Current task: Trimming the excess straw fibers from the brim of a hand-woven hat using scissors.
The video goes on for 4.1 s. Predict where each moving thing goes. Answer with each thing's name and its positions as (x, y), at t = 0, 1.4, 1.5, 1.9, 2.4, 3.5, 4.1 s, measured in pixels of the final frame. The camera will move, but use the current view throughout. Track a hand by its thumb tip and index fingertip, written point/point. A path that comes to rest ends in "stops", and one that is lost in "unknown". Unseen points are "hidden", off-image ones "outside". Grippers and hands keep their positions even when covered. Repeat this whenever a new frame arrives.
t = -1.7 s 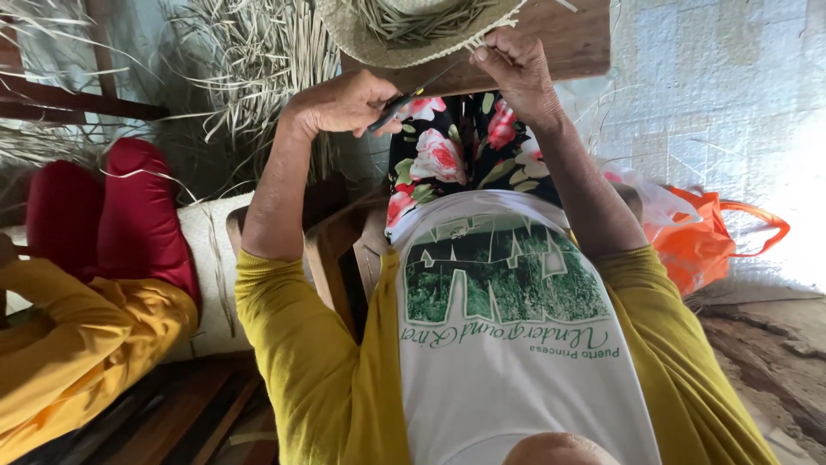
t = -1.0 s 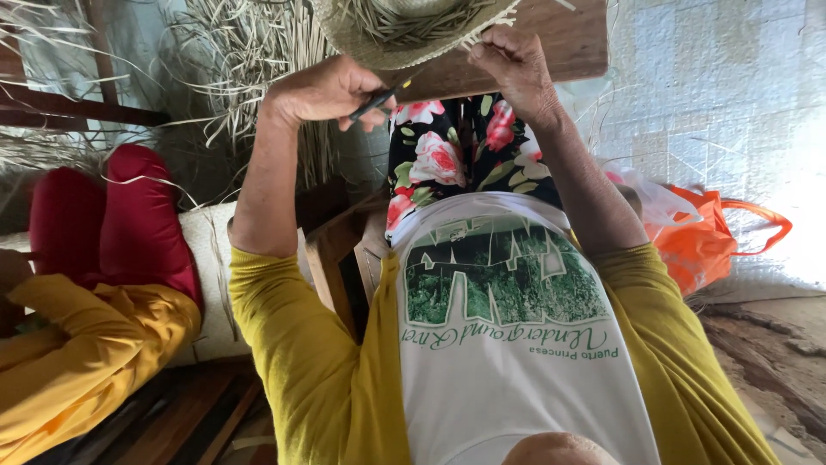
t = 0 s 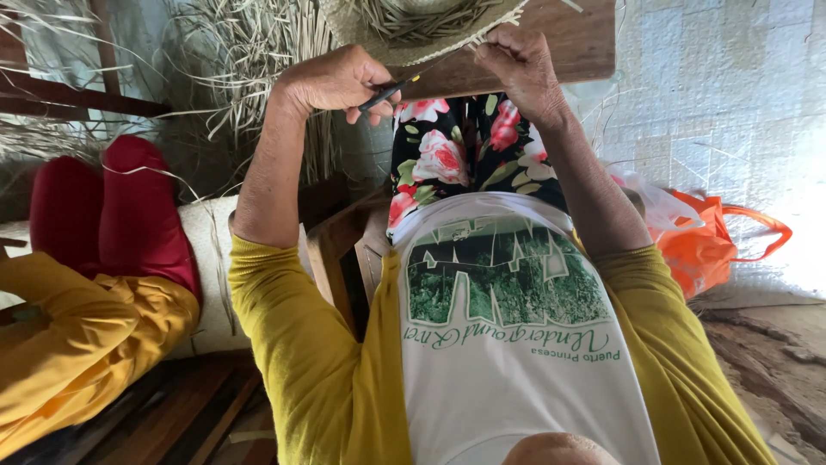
left hand: (391, 111)/(393, 111) (398, 114)/(400, 112) (398, 113)/(401, 110) (393, 105)/(405, 96) (397, 101)/(402, 103) (400, 111)/(404, 104) (402, 119)/(399, 113)
right hand: (474, 46)/(480, 66) (471, 48)/(471, 63) (473, 47)/(474, 63) (472, 49)/(480, 66) (474, 49)/(481, 68) (492, 50)/(499, 68) (494, 50)/(505, 68)

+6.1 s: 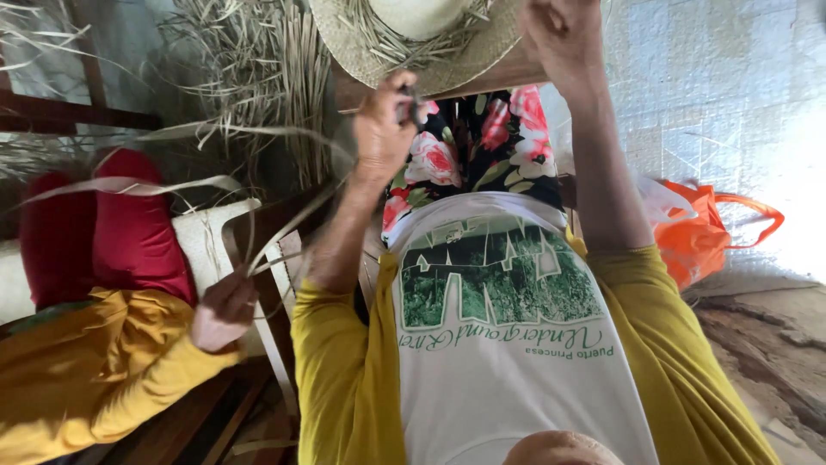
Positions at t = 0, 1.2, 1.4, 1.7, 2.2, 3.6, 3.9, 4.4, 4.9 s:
black-handled scissors: (408, 99) (411, 36) (426, 41) (434, 41) (434, 40) (402, 101) stops
left hand: (424, 99)/(412, 78) (426, 68)/(406, 33) (437, 75)/(418, 38) (437, 72)/(423, 40) (437, 69)/(423, 39) (393, 135)/(378, 134) (386, 122)/(381, 125) (385, 120)/(391, 119) (388, 123)/(395, 124)
right hand: (531, 16)/(531, 44) (460, 57)/(464, 75) (456, 45)/(456, 68) (454, 48)/(453, 75) (456, 68)/(458, 81) (461, 53)/(459, 58) (458, 55)/(460, 63) (459, 54)/(460, 62) (459, 59)/(463, 68)

